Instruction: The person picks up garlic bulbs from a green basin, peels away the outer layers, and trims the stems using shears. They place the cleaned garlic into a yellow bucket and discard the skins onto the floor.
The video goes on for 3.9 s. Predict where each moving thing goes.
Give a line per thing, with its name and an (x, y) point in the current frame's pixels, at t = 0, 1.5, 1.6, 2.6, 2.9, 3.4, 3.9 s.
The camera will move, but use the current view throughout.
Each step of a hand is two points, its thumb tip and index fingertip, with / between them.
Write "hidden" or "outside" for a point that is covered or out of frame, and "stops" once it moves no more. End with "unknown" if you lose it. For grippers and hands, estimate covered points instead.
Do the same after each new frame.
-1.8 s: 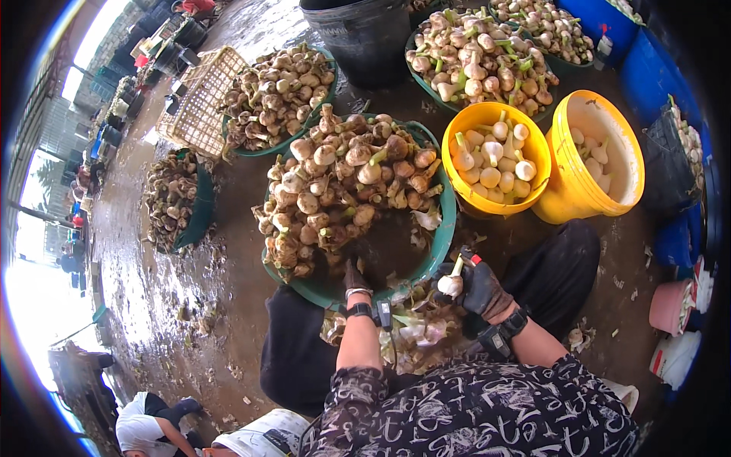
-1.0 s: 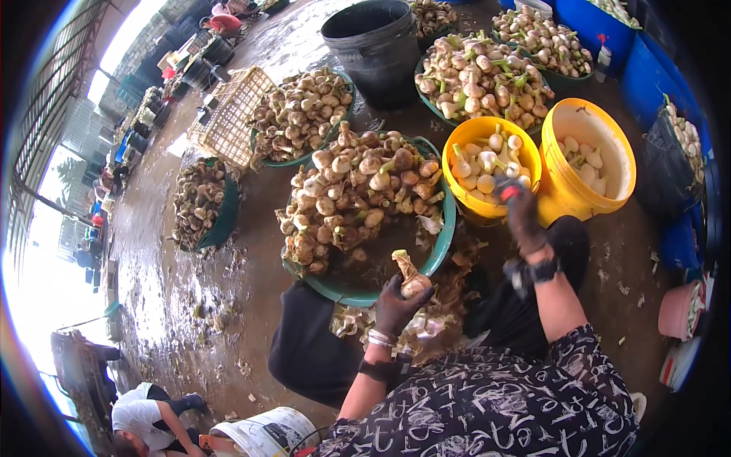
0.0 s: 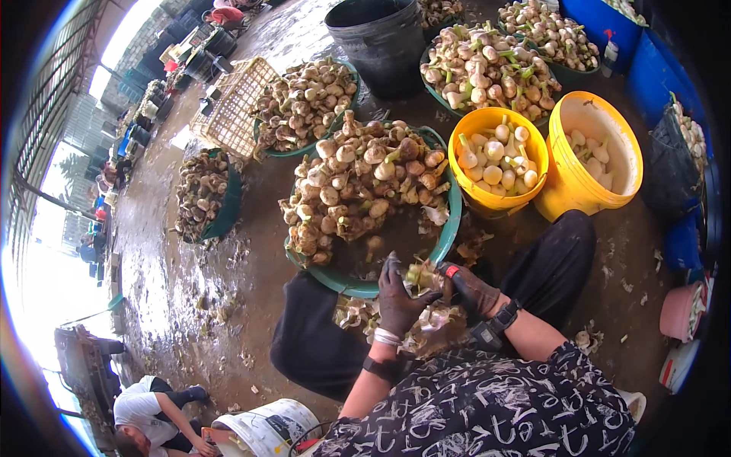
small cutter with red band: (450, 272) (478, 249) (477, 250) (506, 189) (511, 176) (540, 138) (451, 277)
large garlic bulb: (429, 279) (451, 255) (449, 258) (589, 139) hidden hidden hidden
left hand: (431, 286)/(401, 257) (404, 288)/(407, 280) (410, 280)/(415, 273) (429, 300)/(418, 299) (428, 307)/(414, 301) (408, 295)/(398, 292) (407, 257)/(397, 257)
right hand: (440, 264)/(430, 269) (458, 267)/(450, 248) (453, 274)/(446, 250) (584, 162)/(545, 152) (512, 167)/(516, 157) (532, 131)/(525, 137) (442, 273)/(442, 273)

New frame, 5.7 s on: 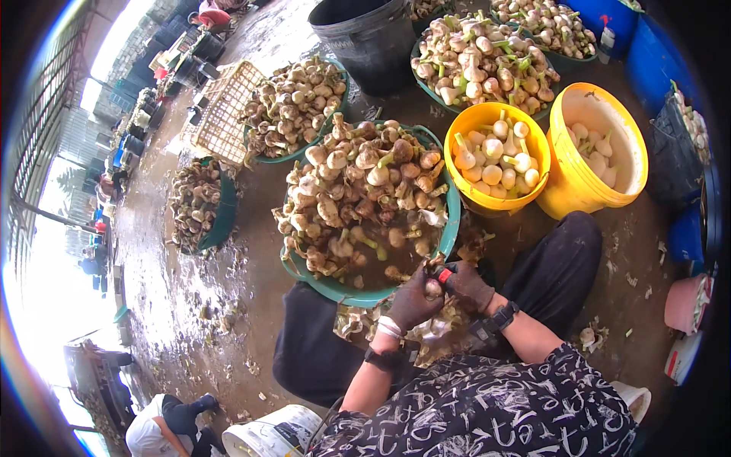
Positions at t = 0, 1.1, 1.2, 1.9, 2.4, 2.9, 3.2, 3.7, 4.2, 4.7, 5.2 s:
small cutter with red band: (444, 275) (458, 295) (454, 299) (468, 262) (462, 271) (462, 275) (465, 276) (525, 228) (440, 281) (449, 290) (449, 286)
garlic bulb with green stem: (433, 287) (433, 297) (432, 293) (449, 270) (437, 279) (438, 273) (439, 279) (637, 140) (611, 179) stops
left hand: (441, 292)/(430, 260) (424, 304)/(421, 288) (424, 305)/(422, 288) (413, 341)/(400, 337) (421, 284)/(415, 280) (434, 281)/(426, 277) (401, 289)/(396, 286) (403, 272)/(399, 262) (440, 293)/(428, 275) (435, 302)/(425, 287) (436, 305)/(431, 290)
right hand: (435, 270)/(437, 276) (445, 297)/(430, 281) (450, 295)/(433, 278) (459, 252)/(446, 260) (456, 260)/(446, 269) (455, 264)/(446, 274) (458, 263)/(447, 272) (518, 207)/(483, 219) (431, 275)/(436, 279) (439, 284)/(434, 292) (441, 285)/(437, 293)

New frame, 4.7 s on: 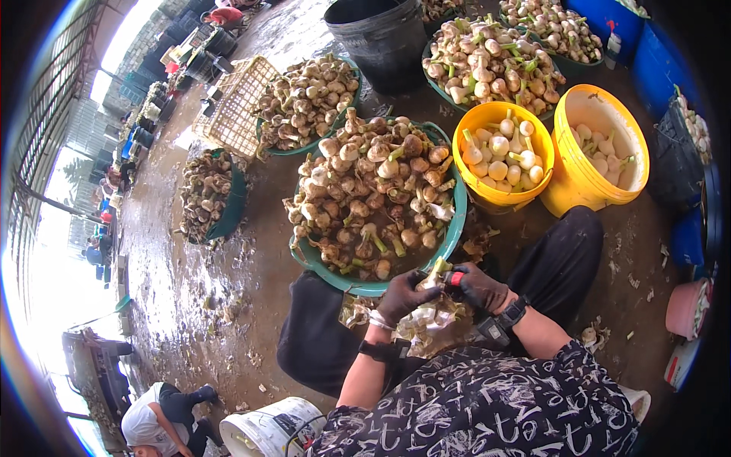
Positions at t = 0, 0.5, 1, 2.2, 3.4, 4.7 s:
small cutter with red band: (455, 279) (454, 276) (443, 303) (467, 251) (443, 283) (453, 278)
garlic bulb with green stem: (432, 283) (441, 286) (429, 279) (524, 142) hidden hidden
garlic bulb with green stem: hidden hidden hidden hidden (432, 289) (436, 274)
left hand: (441, 290)/(432, 276) (442, 294)/(437, 279) (419, 291)/(418, 274) (394, 254)/(384, 261) (442, 298)/(427, 276) (417, 286)/(419, 280)
right hand: (445, 273)/(439, 281) (447, 273)/(443, 282) (441, 295)/(427, 271) (462, 232)/(445, 254) (437, 276)/(438, 280) (445, 275)/(442, 261)

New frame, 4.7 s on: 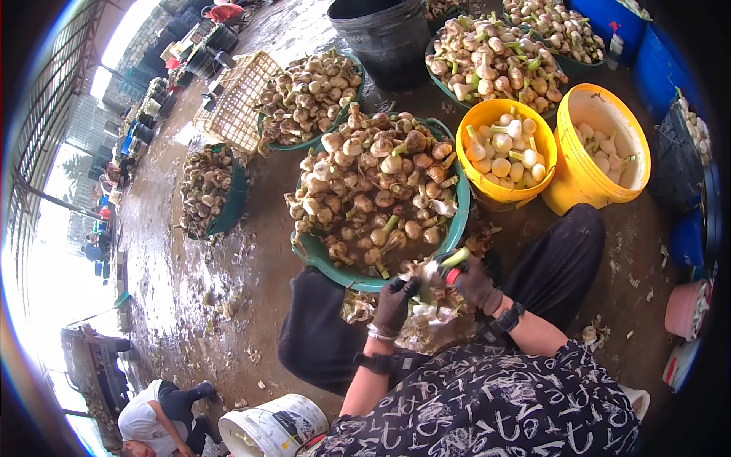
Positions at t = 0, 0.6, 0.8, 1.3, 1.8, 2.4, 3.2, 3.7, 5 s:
small cutter with red band: (452, 275) (478, 247) (474, 248) (466, 251) (459, 265) (456, 272) (480, 246) (514, 196) (461, 257)
garlic bulb with green stem: (435, 271) (455, 259) (501, 203) hidden hidden hidden hidden hidden hidden
garlic bulb with green stem: (432, 234) (432, 234) (432, 234) (441, 244) (435, 272) (437, 273) (463, 251) (507, 143) hidden
left hand: (416, 284)/(419, 278) (423, 280)/(407, 275) (436, 243)/(418, 236) (451, 249)/(441, 238) (447, 281)/(436, 265) (428, 276)/(428, 269) (414, 333)/(414, 323) (433, 243)/(417, 230) (441, 269)/(422, 244)
right hand: (445, 271)/(441, 258) (473, 239)/(460, 245) (537, 197)/(502, 196) (459, 241)/(462, 247) (451, 258)/(446, 265) (446, 266)/(441, 267) (472, 234)/(462, 245) (512, 187)/(481, 201) (453, 249)/(444, 259)

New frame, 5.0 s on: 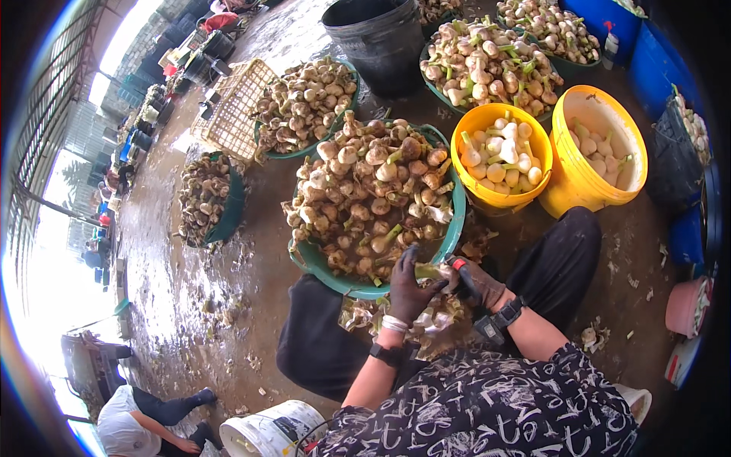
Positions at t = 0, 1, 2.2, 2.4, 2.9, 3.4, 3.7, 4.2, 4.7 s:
small cutter with red band: (457, 264) (470, 249) (465, 264) (469, 257) (464, 257) (466, 250) (468, 245) (467, 250) (458, 267)
garlic bulb with green stem: (440, 275) (450, 261) (445, 276) (446, 266) (441, 264) (473, 216) (495, 140) hidden hidden
left hand: (437, 276)/(418, 252) (394, 300)/(393, 297) (433, 280)/(434, 273) (439, 297)/(443, 287) (429, 265)/(431, 264) (399, 264)/(401, 259) (404, 252)/(398, 251) (419, 255)/(401, 251) (428, 260)/(420, 237)
right hand: (449, 256)/(440, 266) (460, 242)/(450, 248) (456, 263)/(443, 264) (458, 261)/(446, 258) (446, 265)/(438, 257) (493, 218)/(466, 220) (461, 229)/(446, 242) (461, 238)/(456, 251) (451, 257)/(450, 258)

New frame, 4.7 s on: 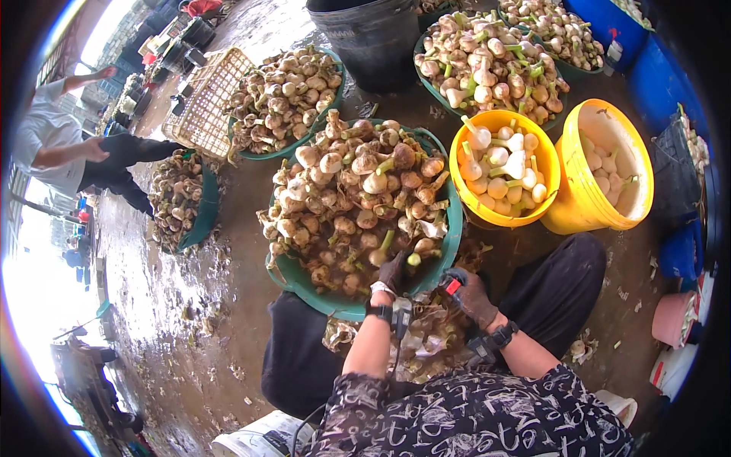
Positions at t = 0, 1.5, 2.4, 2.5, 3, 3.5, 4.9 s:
small cutter with red band: (453, 287) (453, 302) (466, 273) (467, 273) (469, 264) (474, 266) (451, 288)
garlic bulb with green stem: (411, 264) (423, 309) (443, 287) (445, 286) (445, 266) (447, 269) hidden
garlic bulb with long green stem: (379, 256) (379, 256) (379, 256) (379, 256) (379, 256) (379, 256) (434, 298)
left hand: (418, 273)/(410, 248) (410, 305)/(413, 297) (403, 328)/(388, 317) (403, 318)/(385, 307) (432, 265)/(412, 251) (397, 286)/(384, 284) (432, 307)/(403, 271)
right hand: (446, 276)/(444, 277) (440, 300)/(426, 285) (454, 271)/(442, 273) (456, 266)/(444, 272) (463, 256)/(455, 261) (467, 256)/(463, 259) (448, 281)/(434, 290)

